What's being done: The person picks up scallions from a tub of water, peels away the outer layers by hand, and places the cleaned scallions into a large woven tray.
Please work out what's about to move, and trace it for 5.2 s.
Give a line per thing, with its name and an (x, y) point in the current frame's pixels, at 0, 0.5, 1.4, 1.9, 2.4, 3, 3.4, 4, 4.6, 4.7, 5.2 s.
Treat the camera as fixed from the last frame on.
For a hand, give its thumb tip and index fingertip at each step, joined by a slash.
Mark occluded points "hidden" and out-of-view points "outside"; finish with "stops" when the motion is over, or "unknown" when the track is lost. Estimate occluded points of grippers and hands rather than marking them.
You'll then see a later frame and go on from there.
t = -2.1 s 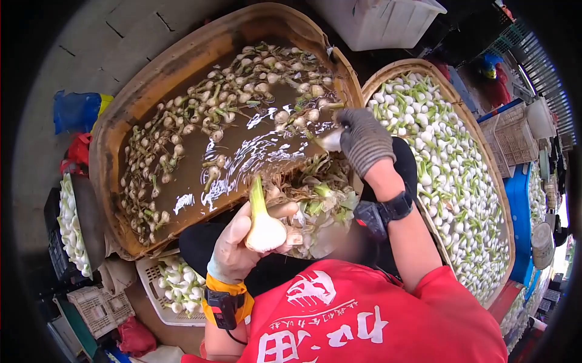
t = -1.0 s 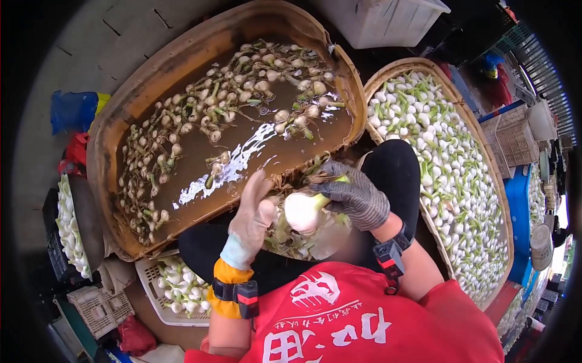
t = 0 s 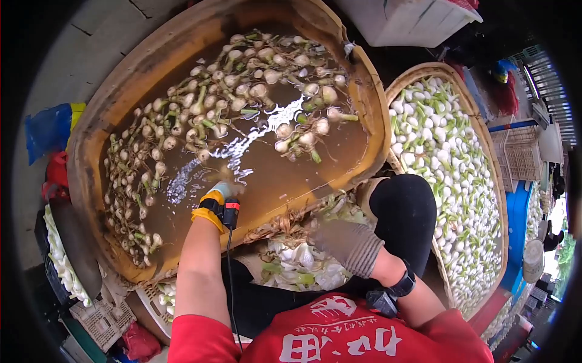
scallion bulb with green stem: (226, 178) (282, 255) (300, 318) (309, 316) (310, 292) hidden hidden hidden hidden hidden hidden
scallion bulb with green stem: hidden (237, 182) (237, 182) (237, 182) (237, 182) (251, 167) (277, 177) (316, 283) (321, 343) (322, 345) (322, 328)
left hand: (238, 184)/(235, 184) (259, 235)/(288, 234) (299, 339)/(313, 297) (304, 310)/(321, 306) (285, 271)/(294, 260) (248, 179)/(245, 165) (275, 181)/(277, 173) (271, 255)/(298, 254) (318, 323)/(326, 297) (307, 322)/(325, 300) (308, 287)/(314, 271)
right hand: (317, 249)/(315, 235) (304, 260)/(306, 234) (377, 203)/(386, 189) (322, 298)/(324, 284) (311, 289)/(324, 268) (348, 194)/(350, 186) (319, 192)/(322, 181) (319, 270)/(316, 251) (408, 204)/(418, 188) (388, 220)/(396, 203) (324, 322)/(326, 311)

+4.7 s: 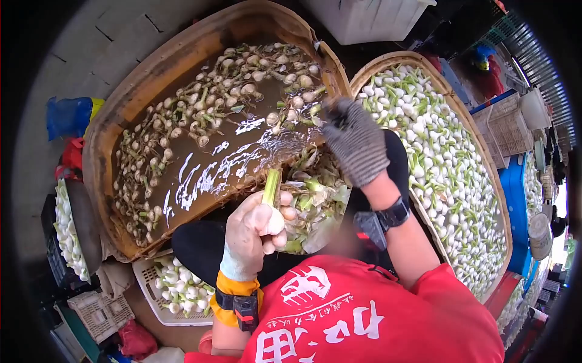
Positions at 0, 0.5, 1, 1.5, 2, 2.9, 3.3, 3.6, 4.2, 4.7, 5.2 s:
scallion bulb with green stem: (272, 119) (272, 119) (272, 119) (286, 136) (273, 144) (277, 212) (293, 222) (287, 199) (143, 229) hidden hidden
small scallion bulb with green stem: hidden hidden hidden hidden hidden (293, 141) (293, 141) (293, 141) (293, 141) (293, 141) (270, 134)
left hand: (260, 199)/(283, 199) (271, 194)/(278, 184) (269, 161)/(273, 157) (286, 143)/(286, 134) (249, 137)/(278, 137) (268, 196)/(289, 195) (285, 210)/(291, 201) (219, 186)/(228, 184) (132, 223)/(134, 220) (278, 134)/(288, 127) (262, 120)/(280, 131)
right hand: (327, 124)/(330, 110) (282, 219)/(283, 203) (330, 144)/(339, 123) (304, 136)/(306, 135) (292, 147)/(287, 128) (308, 161)/(309, 150) (271, 200)/(288, 184) (299, 208)/(300, 190) (307, 146)/(311, 137) (314, 124)/(315, 128) (304, 136)/(307, 129)

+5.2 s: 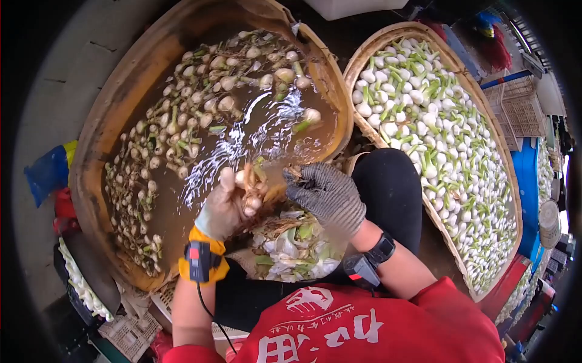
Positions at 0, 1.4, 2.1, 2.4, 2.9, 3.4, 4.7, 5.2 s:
small scallion bulb with green stem: (249, 180) (254, 325) (272, 294) (280, 267) hidden hidden hidden hidden
scallion bulb with green stem: (286, 148) (286, 148) (286, 148) (286, 148) (286, 148) (286, 148) (248, 236) (257, 276)
left hand: (233, 172)/(260, 175) (236, 336)/(263, 320) (252, 279)/(255, 260) (275, 273)/(247, 244) (191, 344)/(188, 341) (158, 305)/(157, 302) (225, 252)/(235, 251) (221, 288)/(257, 257)
right hand: (291, 193)/(293, 176) (318, 206)/(324, 178) (266, 311)/(274, 289) (291, 277)/(294, 257) (281, 232)/(291, 215) (305, 237)/(293, 220) (266, 251)/(264, 237) (257, 279)/(262, 263)

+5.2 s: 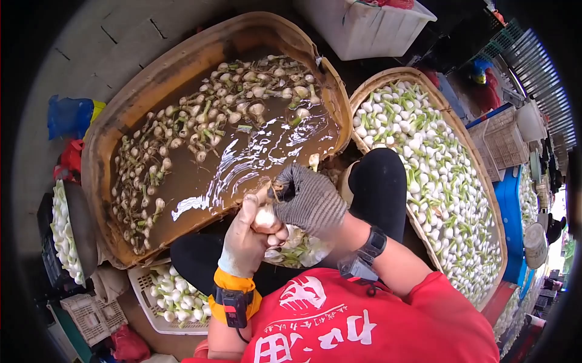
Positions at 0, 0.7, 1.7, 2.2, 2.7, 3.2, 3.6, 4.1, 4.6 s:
scallion bulb with green stem: (266, 218) (266, 232) (275, 222) (355, 125) hidden hidden hidden hidden hidden
scallion bulb with green stem: (302, 113) (302, 113) (302, 113) (302, 113) (302, 113) (300, 125) (266, 173) (252, 209) (246, 244)
left hand: (245, 197)/(275, 189) (271, 225)/(273, 216) (244, 213)/(255, 208) (240, 213)/(249, 208) (290, 129)/(282, 123) (294, 140)/(296, 136) (243, 171)/(269, 169) (239, 209)/(253, 217) (225, 226)/(260, 214)
right hand: (276, 197)/(283, 184) (274, 205)/(276, 190) (274, 243)/(269, 202) (349, 134)/(366, 124) (304, 147)/(305, 141) (304, 148)/(313, 133) (269, 194)/(270, 161) (262, 213)/(256, 187) (282, 167)/(280, 150)

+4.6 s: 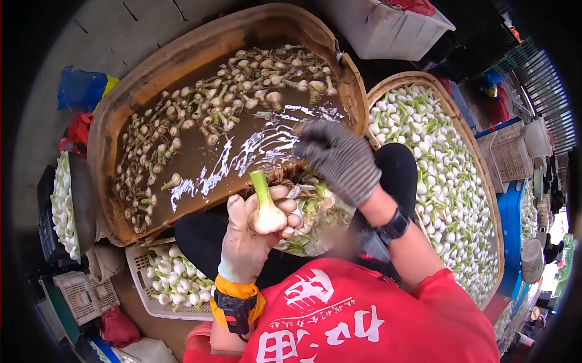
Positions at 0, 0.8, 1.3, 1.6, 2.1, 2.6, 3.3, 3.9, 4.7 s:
scallion bulb with green stem: (268, 215) (230, 195) (259, 196) (266, 212) (220, 192) (270, 192) (282, 182) hidden hidden
scallion bulb with green stem: (175, 180) (175, 180) (175, 180) (175, 180) (175, 180) (175, 180) (175, 180) (175, 180) (251, 142)
left hand: (244, 198)/(280, 191) (198, 181)/(233, 169) (271, 208)/(242, 174) (260, 220)/(269, 187) (199, 183)/(233, 171) (247, 172)/(255, 158) (269, 193)/(274, 205) (224, 157)/(224, 155) (236, 127)/(256, 127)
right hand: (307, 145)/(306, 129) (302, 228)/(304, 212) (284, 201)/(290, 185) (289, 208)/(289, 203) (289, 233)/(294, 227) (270, 204)/(268, 173) (292, 201)/(288, 169) (308, 161)/(300, 158) (286, 150)/(284, 136)

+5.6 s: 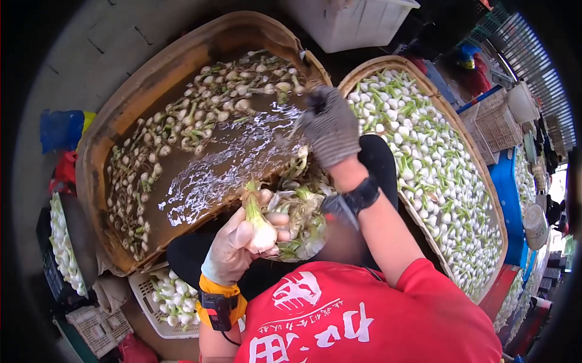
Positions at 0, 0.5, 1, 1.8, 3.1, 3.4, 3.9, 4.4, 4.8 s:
scallion bulb with green stem: (260, 232) (256, 233) (274, 232) (273, 201) (381, 107) hidden hidden hidden hidden
left hand: (240, 222)/(268, 198) (237, 214)/(261, 212) (237, 209)/(251, 208) (256, 216)/(273, 225) (246, 196)/(249, 196) (252, 200)/(252, 202) (265, 159)/(260, 160) (267, 169)/(266, 163) (240, 185)/(239, 183)
right hand: (300, 120)/(301, 105) (260, 194)/(259, 192) (270, 209)/(271, 204) (300, 176)/(290, 172) (396, 112)/(399, 110) (398, 139)/(401, 134) (392, 132)/(394, 134) (403, 202)/(401, 202) (367, 135)/(375, 137)

